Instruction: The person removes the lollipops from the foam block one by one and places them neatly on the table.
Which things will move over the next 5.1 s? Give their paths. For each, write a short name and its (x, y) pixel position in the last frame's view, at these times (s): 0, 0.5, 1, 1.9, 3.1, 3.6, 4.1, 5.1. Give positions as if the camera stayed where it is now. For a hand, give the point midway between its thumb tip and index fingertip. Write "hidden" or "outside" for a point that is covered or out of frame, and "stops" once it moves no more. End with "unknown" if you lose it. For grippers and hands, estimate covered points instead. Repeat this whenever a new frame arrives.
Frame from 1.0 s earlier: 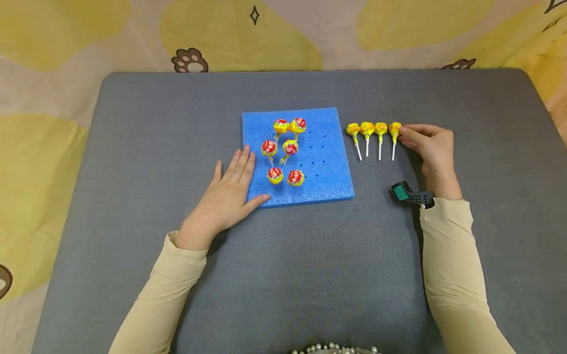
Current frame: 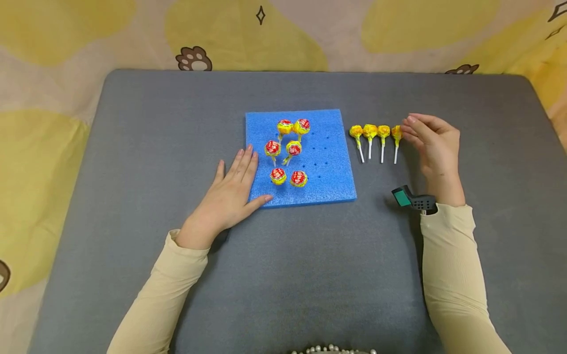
yellow wrapped lollipop: (301, 130) (301, 130) (301, 130) (302, 129) (313, 125) (319, 123) (334, 131) (395, 117)
right hand: (406, 116) (360, 108) (321, 115) (301, 129) (316, 122) (323, 119) (337, 127) (398, 111)

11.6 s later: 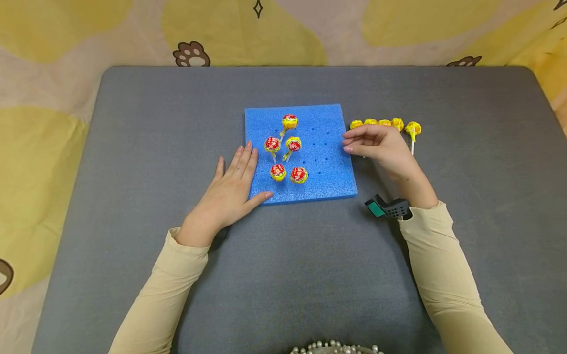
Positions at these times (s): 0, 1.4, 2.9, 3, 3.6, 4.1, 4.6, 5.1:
yellow wrapped lollipop: (299, 175) (299, 171) (380, 151) (381, 151) (368, 163) (362, 166) stops
right hand: (341, 143) (294, 176) (373, 154) (375, 155) (365, 165) (363, 167) (362, 169) (360, 172)

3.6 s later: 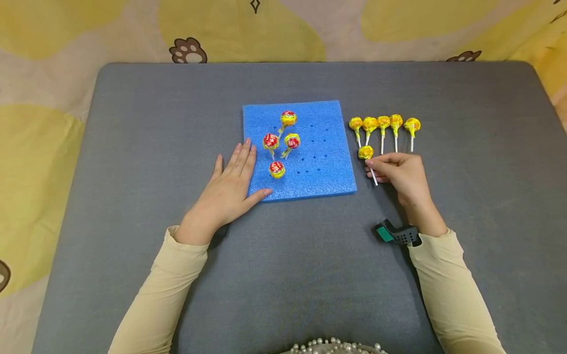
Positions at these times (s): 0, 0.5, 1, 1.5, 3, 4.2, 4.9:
right hand: (365, 162) (362, 164) (361, 166) (360, 168) (336, 154) (296, 142) (294, 141)

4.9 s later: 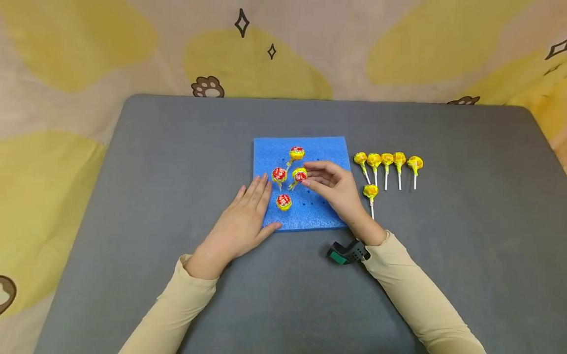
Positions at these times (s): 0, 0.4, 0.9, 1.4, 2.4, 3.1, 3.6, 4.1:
yellow and red wrapped lollipop: (299, 177) (298, 177) (298, 176) (298, 176) (303, 171) (323, 186) (360, 201) (400, 187)
right hand: (302, 175) (300, 175) (301, 176) (297, 177) (306, 171) (328, 183) (364, 198) (405, 184)

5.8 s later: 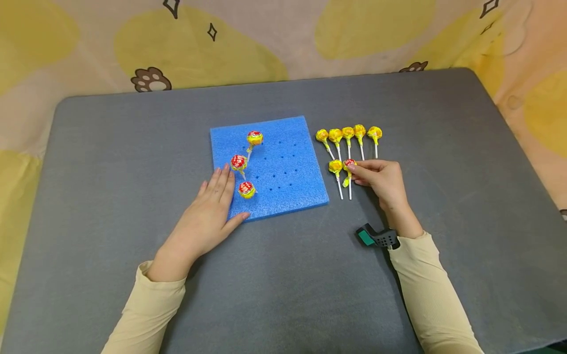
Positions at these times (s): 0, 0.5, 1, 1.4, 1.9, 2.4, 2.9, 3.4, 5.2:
right hand: (347, 165) (347, 166) (347, 166) (348, 167) (349, 166) (351, 166) (356, 163) (317, 165) (245, 190)

